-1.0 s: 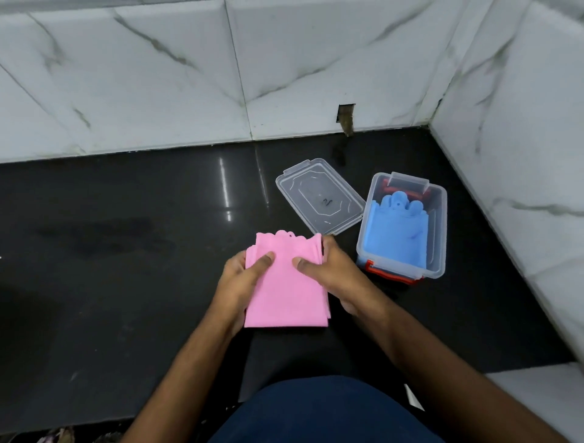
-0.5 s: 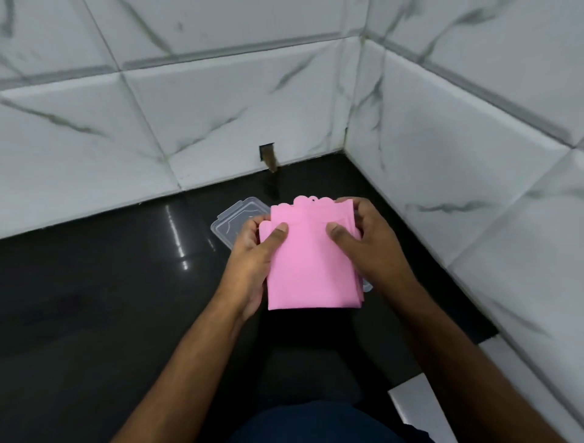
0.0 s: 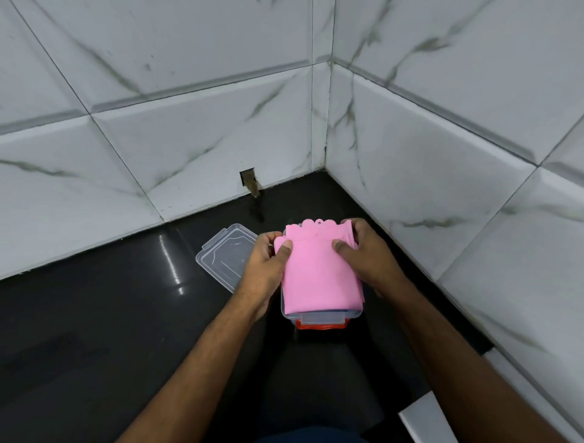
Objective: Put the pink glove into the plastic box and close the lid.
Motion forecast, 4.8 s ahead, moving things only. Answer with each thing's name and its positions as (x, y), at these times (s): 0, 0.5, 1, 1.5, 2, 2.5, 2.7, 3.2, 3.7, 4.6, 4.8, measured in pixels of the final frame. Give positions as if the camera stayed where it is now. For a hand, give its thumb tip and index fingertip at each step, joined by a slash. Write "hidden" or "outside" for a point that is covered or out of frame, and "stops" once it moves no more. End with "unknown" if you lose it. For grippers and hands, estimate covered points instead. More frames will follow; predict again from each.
folded pink rubber glove: (319, 268) (316, 271) (319, 274) (323, 274) (311, 276) (323, 274) stops
clear plastic lid: (235, 259) (235, 259) (235, 259) (235, 259) (235, 259) (237, 265) (237, 265) (213, 253) (245, 253) (331, 270) (332, 274)
left hand: (288, 241)/(288, 237) (300, 253)/(278, 222) (304, 297)/(301, 265) (304, 297)/(299, 255) (285, 261)/(276, 237) (265, 304)/(251, 290) (257, 298)/(250, 295) (211, 265)/(212, 273) (197, 211)/(174, 212) (295, 266)/(298, 255) (300, 269)/(297, 263)
right hand: (336, 241)/(342, 226) (325, 251)/(342, 218) (335, 285)/(330, 250) (331, 302)/(335, 246) (299, 265)/(307, 227) (256, 277)/(253, 253) (258, 272)/(261, 259) (264, 252)/(265, 234) (274, 239)/(272, 234) (348, 233)/(353, 250) (347, 234)/(354, 251)

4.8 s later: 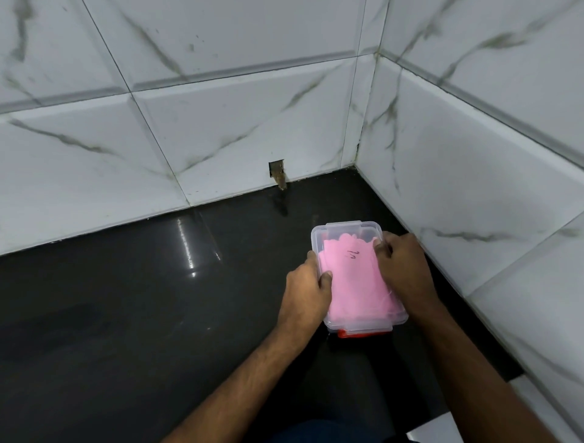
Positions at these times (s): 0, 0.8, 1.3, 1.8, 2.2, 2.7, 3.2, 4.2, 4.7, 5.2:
folded pink rubber glove: (356, 278) (353, 281) (342, 278) (337, 276) (334, 281) (324, 282) (324, 277) (298, 265) (269, 233) (245, 206)
clear plastic lid: (358, 277) (354, 280) (344, 277) (338, 275) (332, 281) (323, 282) (324, 277) (297, 264) (272, 234) (247, 207)
clear plastic box with red latches: (358, 281) (354, 284) (344, 281) (338, 280) (332, 287) (321, 287) (322, 284) (297, 270) (272, 239) (247, 214)
left hand: (325, 268)/(323, 262) (325, 271)/(317, 275) (316, 275)/(302, 276) (318, 278)/(309, 272) (314, 278)/(299, 280) (300, 278)/(277, 277) (285, 268)/(273, 257) (290, 296)/(299, 273) (273, 285)/(260, 251) (247, 254)/(236, 215)
right hand: (378, 237)/(382, 256) (371, 244)/(371, 251) (365, 252)/(360, 239) (361, 247)/(365, 235) (344, 242)/(333, 229) (325, 239)/(311, 231) (365, 261)/(369, 279) (341, 238)/(342, 225) (287, 279)/(285, 241) (264, 257)/(259, 216)

